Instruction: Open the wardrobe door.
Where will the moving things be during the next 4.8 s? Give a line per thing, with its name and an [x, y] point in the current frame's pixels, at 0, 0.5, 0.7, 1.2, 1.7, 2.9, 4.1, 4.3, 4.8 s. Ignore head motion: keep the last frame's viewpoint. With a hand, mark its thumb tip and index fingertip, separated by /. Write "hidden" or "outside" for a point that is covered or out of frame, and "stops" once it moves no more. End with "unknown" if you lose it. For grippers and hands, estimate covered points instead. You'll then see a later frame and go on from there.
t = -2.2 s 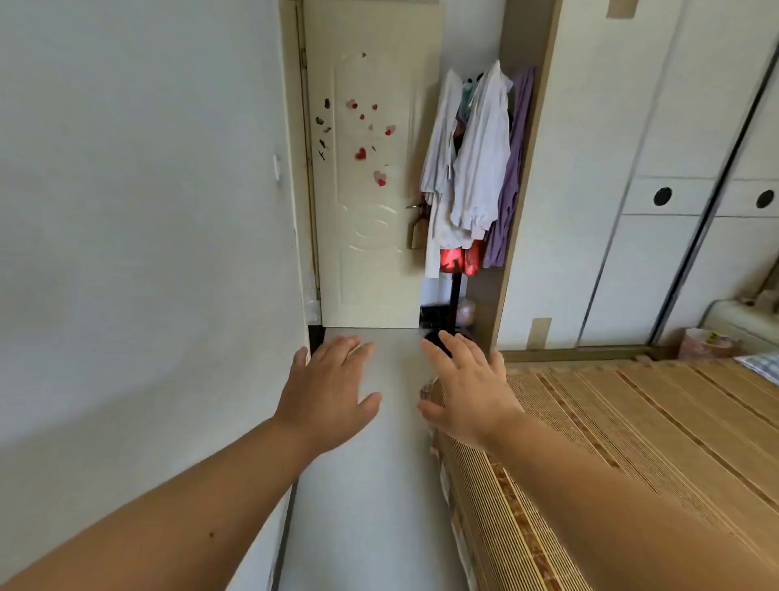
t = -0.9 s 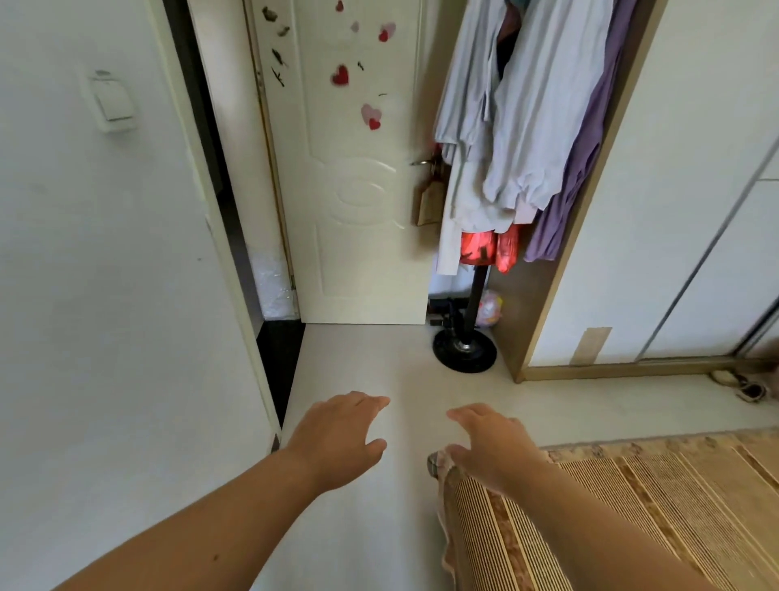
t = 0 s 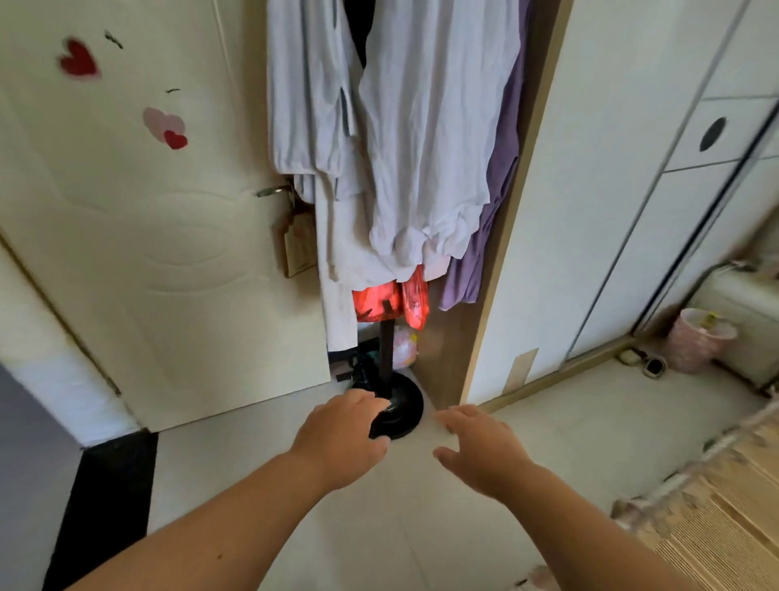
white sliding wardrobe door: [596, 195] [596, 195] [596, 195] [596, 195] [596, 195] outside outside outside outside
left hand: [388, 430]/[390, 391] [425, 326]/[435, 309] [461, 312]/[473, 296] [588, 230]/[593, 215] [633, 105]/[637, 79] [604, 2]/outside [650, 10]/outside [669, 12]/outside [701, 20]/outside
right hand: [432, 444]/[432, 405] [458, 331]/[469, 312] [491, 317]/[503, 302] [588, 234]/[597, 212] [624, 114]/[634, 82] [620, 13]/outside [682, 6]/outside [696, 1]/outside outside

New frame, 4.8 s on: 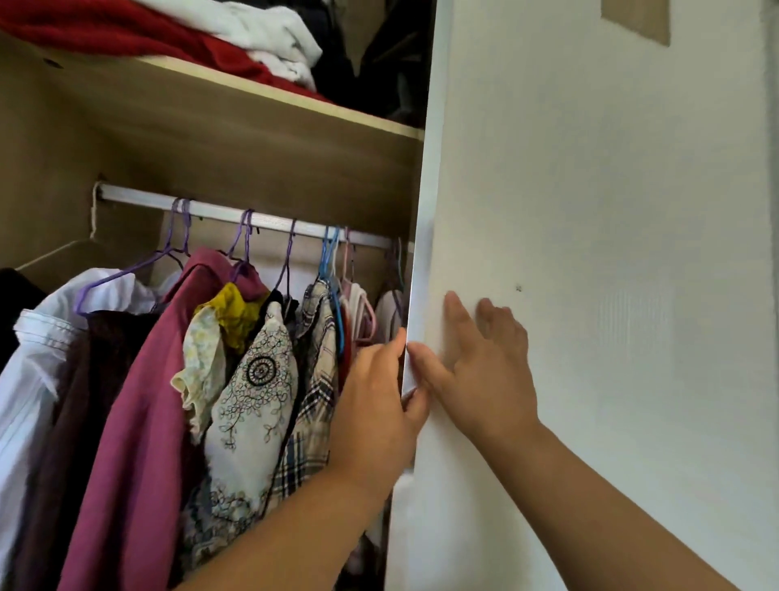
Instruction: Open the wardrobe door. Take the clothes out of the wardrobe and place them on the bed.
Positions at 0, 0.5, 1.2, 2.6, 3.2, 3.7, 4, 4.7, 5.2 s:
white sliding wardrobe door: [596, 292] [646, 285] [688, 295] hidden hidden hidden hidden [440, 228] [440, 228]
black garment on a white hanger: [15, 311] [15, 311] [15, 311] [15, 311] outside [11, 358] [16, 348] [39, 585] outside
left hand: [421, 381]/[400, 323] [493, 388]/[472, 323] [535, 393]/[515, 332] outside outside outside outside [8, 342]/[30, 242] [221, 490]/[238, 475]
right hand: [413, 340]/[451, 290] [474, 366]/[513, 304] [512, 366]/[551, 308] outside [12, 277]/[38, 271] [87, 255]/[90, 249] [101, 222]/[111, 207] [229, 377]/[213, 335] outside

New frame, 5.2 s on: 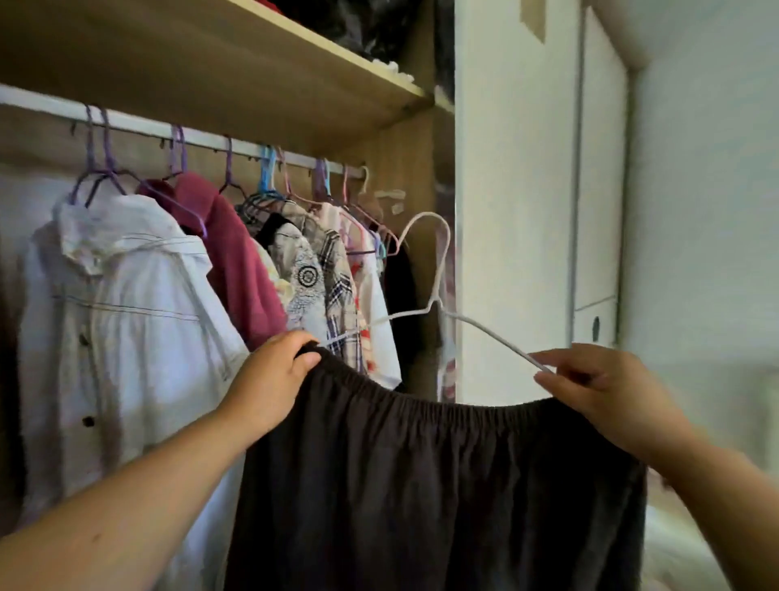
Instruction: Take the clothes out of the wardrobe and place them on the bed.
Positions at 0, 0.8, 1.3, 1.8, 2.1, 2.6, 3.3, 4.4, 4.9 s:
white buttoned shirt on a purple hanger: [128, 366] [128, 366] [128, 366] [128, 366] [128, 366] [128, 366] [128, 366] [128, 366] [115, 349]
left hand: [317, 353]/[318, 345] outside unknown

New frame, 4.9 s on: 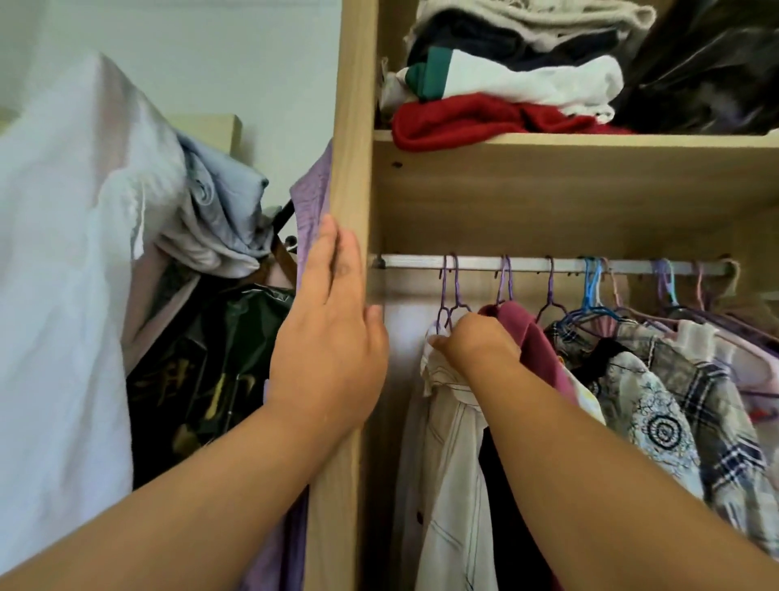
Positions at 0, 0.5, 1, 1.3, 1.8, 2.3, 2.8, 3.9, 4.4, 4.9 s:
white buttoned shirt on a purple hanger: [453, 475] [452, 432] [540, 477] outside hidden hidden hidden hidden hidden hidden
left hand: [368, 297]/[340, 223] [368, 295]/[343, 224] [390, 343]/[348, 266] [571, 411]/[538, 327] outside unknown
right hand: [441, 337]/[459, 343] [480, 311]/[466, 312] [599, 308]/[615, 338] outside unknown

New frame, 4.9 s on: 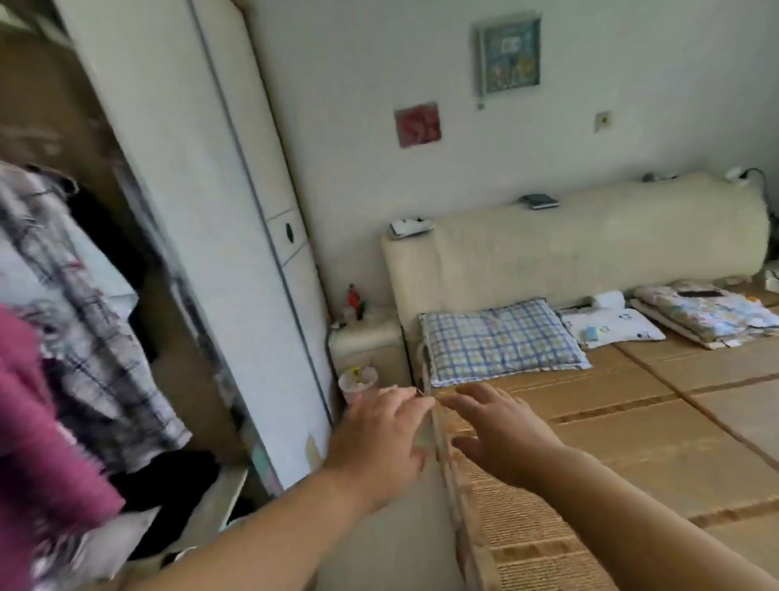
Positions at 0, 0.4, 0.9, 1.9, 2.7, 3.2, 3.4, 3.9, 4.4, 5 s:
brown striped trousers on a purple hanger: outside outside outside outside outside [173, 376] [210, 425] outside outside outside
left hand: [431, 440]/[433, 385] [85, 413]/[89, 347] outside outside outside [45, 271]/[42, 291] [116, 314]/[126, 323] [354, 455]/[354, 470] outside outside
right hand: [445, 433]/[429, 385] [111, 408]/[91, 354] outside outside [2, 165]/outside [210, 250]/[202, 256] [271, 298]/[265, 305] outside outside outside

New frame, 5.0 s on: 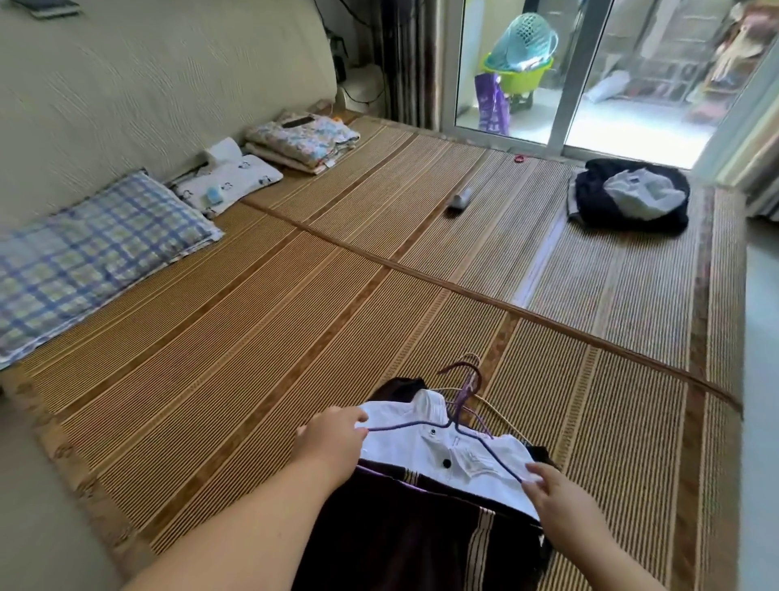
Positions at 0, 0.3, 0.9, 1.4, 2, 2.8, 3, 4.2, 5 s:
brown striped trousers on a purple hanger: [420, 536] [360, 519] stops
left hand: [363, 420]/[366, 413] [340, 440]/[341, 402] unknown
right hand: [523, 479]/[519, 465] [438, 457]/[438, 413] unknown

